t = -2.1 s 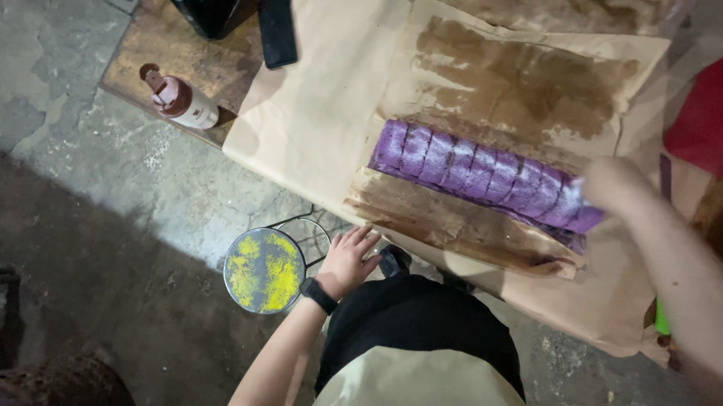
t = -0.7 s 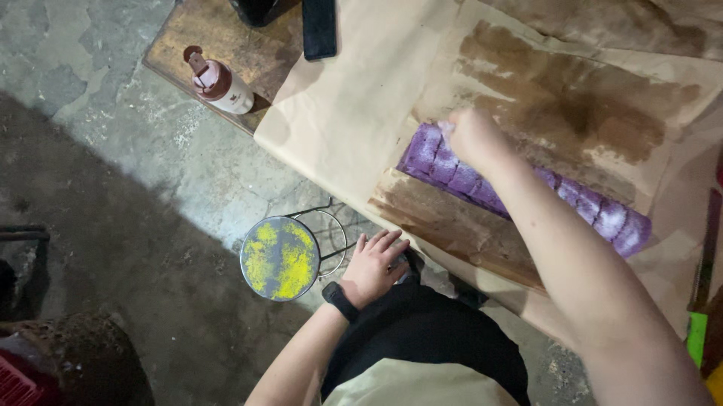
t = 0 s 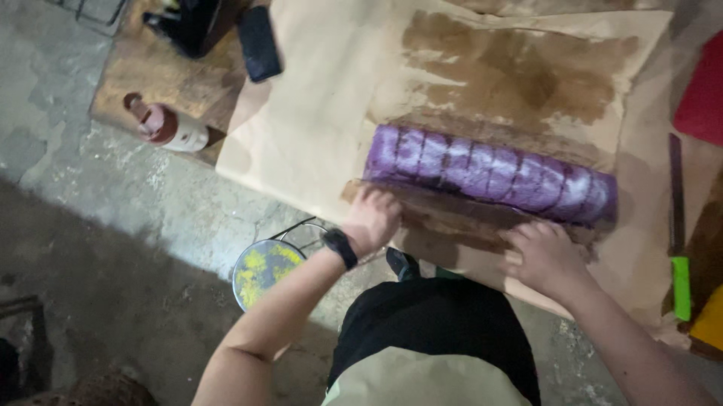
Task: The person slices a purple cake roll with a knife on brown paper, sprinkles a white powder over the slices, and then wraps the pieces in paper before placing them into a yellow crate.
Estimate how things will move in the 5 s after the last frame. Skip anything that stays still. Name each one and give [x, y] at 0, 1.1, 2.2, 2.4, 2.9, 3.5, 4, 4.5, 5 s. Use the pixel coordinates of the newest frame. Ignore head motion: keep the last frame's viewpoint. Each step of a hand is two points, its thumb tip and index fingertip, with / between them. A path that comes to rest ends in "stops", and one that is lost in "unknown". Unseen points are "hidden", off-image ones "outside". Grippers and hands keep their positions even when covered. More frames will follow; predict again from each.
sugar-dusted sliced purple cake roll: [491, 175] [494, 164] [381, 31] [371, 11] outside outside stops
stained brown wrapping paper: [503, 113] [492, 112] [429, 10] outside outside outside stops
green-handled knife: [678, 228] hidden hidden hidden hidden [649, 159] [682, 196] stops
left hand: [395, 220]/[394, 211] [460, 193]/[490, 164] [364, 3]/outside outside outside [388, 1]/outside outside outside outside
right hand: [494, 256]/[505, 227] [545, 50]/[548, 52] outside outside outside [657, 183]/[659, 186] outside outside outside

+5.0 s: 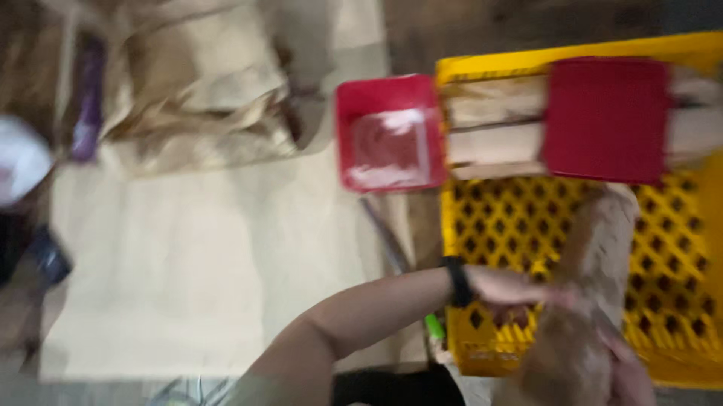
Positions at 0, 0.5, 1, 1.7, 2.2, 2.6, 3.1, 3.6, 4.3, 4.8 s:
plain purple cake roll: [582, 304] [447, 233] [177, 207] [133, 251] [107, 302] [136, 305] [118, 289] [4, 271] stops
stained brown wrapping paper: [582, 304] [463, 234] [218, 202] [201, 236] [204, 259] [227, 255] [223, 239] [228, 246] [249, 205] [212, 206]
purple-stained plastic film: hidden hidden hidden hidden [233, 268] [226, 269] [226, 255] [193, 297] [233, 254] [234, 251]
left hand: [562, 295]/[546, 311] [378, 191]/[432, 205] [100, 243]/[139, 217] [85, 225]/[132, 223] [152, 237]/[186, 239] [199, 264]/[205, 253] [169, 260]/[171, 257] [154, 326]/[154, 322] [192, 307]/[194, 298] [191, 299]/[178, 273]
right hand: [588, 308]/[581, 289] [467, 326]/[494, 288] [247, 211]/[220, 188] [221, 264]/[236, 213] [228, 328]/[225, 313] [253, 268]/[269, 248] [275, 243]/[281, 238] [275, 218]/[275, 182] [270, 140]/[277, 129] [276, 291]/[272, 260]

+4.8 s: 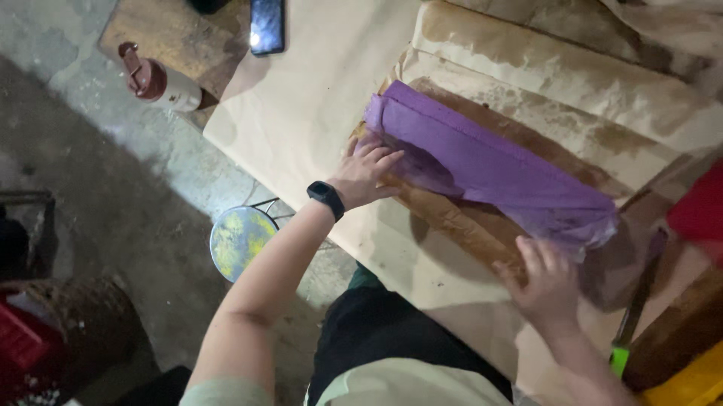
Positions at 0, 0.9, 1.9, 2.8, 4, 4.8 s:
plain purple cake roll: [497, 156] [495, 147] [500, 154] [488, 164] [532, 126] [501, 158]
stained brown wrapping paper: [520, 130] [518, 122] [509, 137] [505, 148] stops
purple-stained plastic film: [480, 186] [476, 173] [443, 231] [445, 215] [477, 196] [448, 219]
left hand: [395, 189]/[399, 152] [404, 222]/[408, 204] [320, 210]/[340, 201] [446, 240]/[444, 198] [457, 260]/[447, 208] [399, 150]/[383, 99]
right hand: [498, 266]/[520, 235] [560, 239]/[586, 196] [509, 344]/[506, 324] [441, 190]/[445, 158] [497, 127]/[503, 96] [527, 239]/[606, 238]

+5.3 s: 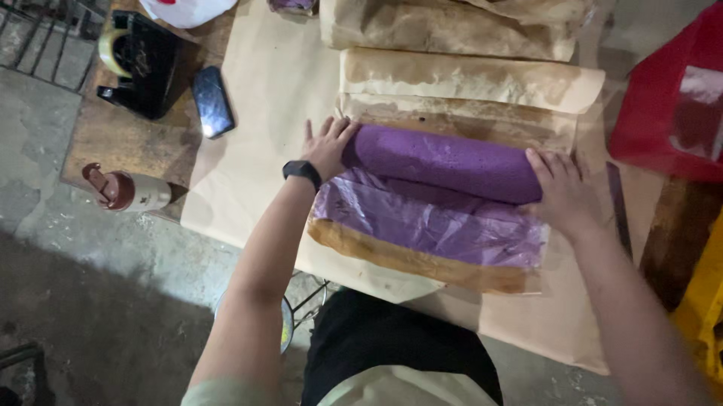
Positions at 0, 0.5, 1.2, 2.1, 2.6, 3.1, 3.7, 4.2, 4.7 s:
plain purple cake roll: [443, 164] [445, 168] [440, 172] [440, 173] [442, 175] [442, 174] [433, 178] [432, 180] [434, 173]
green-handled knife: [621, 226] [621, 226] [621, 226] [621, 226] [621, 226] [621, 226] [608, 268] [495, 264] [385, 210]
left hand: [349, 164]/[358, 118] [381, 190]/[338, 164] [379, 184]/[336, 163] [404, 194]/[337, 160] [406, 190]/[338, 158] [407, 189]/[339, 155] [403, 192]/[368, 138] [405, 192]/[411, 144] [406, 189]/[410, 141]
right hand: [525, 208]/[534, 144] [477, 221]/[538, 213] [470, 214]/[537, 210] [440, 201]/[528, 203] [435, 196]/[524, 205] [435, 197]/[524, 204] [606, 305]/[654, 304] [492, 297]/[517, 285] [402, 251]/[422, 229]

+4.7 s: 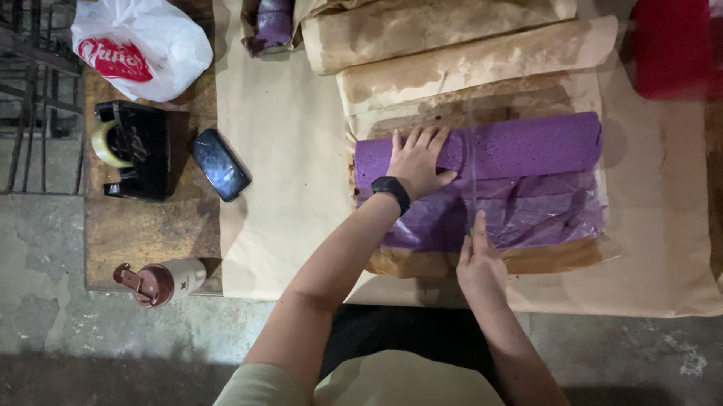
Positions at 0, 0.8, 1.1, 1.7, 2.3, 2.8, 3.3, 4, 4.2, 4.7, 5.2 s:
plain purple cake roll: [477, 152] [472, 153] [477, 152] [486, 153] [494, 150] [496, 149] [496, 147] [502, 150] [502, 150] [506, 151] [499, 148]
green-handled knife: [473, 197] [471, 208] [476, 227] [546, 285] [606, 190] [604, 159] [599, 203] [599, 254] [563, 216] [560, 203] [557, 209]
left hand: [453, 176]/[444, 127] [452, 178]/[443, 129] [454, 175]/[444, 127] [483, 179]/[460, 98] [579, 175]/[575, 110] [577, 173]/[576, 112] [569, 171]/[601, 124] [572, 140]/[558, 57] [497, 110]/[454, 57] [528, 182]/[518, 106] [517, 171]/[524, 113]
right hand: [466, 240]/[481, 212] [466, 241]/[478, 213] [470, 259]/[482, 228] [532, 316]/[545, 287] [582, 243]/[598, 216] [577, 210]/[590, 184] [580, 241]/[586, 213] [581, 317]/[592, 287] [545, 268]/[561, 239] [541, 251]/[555, 224] [541, 251]/[552, 221]

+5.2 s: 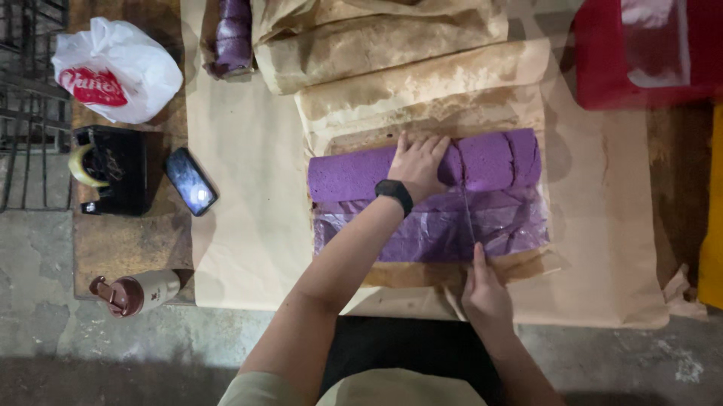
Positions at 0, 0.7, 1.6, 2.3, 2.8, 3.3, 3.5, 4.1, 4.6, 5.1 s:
green-handled knife: [470, 226] [469, 241] [493, 192] [499, 227] [502, 270] [442, 220] [442, 216] [437, 191] [441, 201] [446, 231]
left hand: [446, 189]/[446, 135] [448, 191]/[441, 132] [478, 190]/[474, 134] [475, 188]/[475, 136] [475, 195]/[467, 127] [424, 197]/[418, 136] [426, 190]/[418, 137] [422, 190]/[418, 135] [424, 186]/[416, 132] [424, 183]/[414, 132]
right hand: [469, 265]/[479, 236] [472, 290]/[483, 262] [493, 234]/[505, 206] [497, 268]/[506, 239] [514, 333]/[518, 303] [441, 262]/[450, 238] [441, 258]/[451, 232] [435, 229]/[446, 203] [440, 240]/[449, 215] [449, 272]/[456, 247]

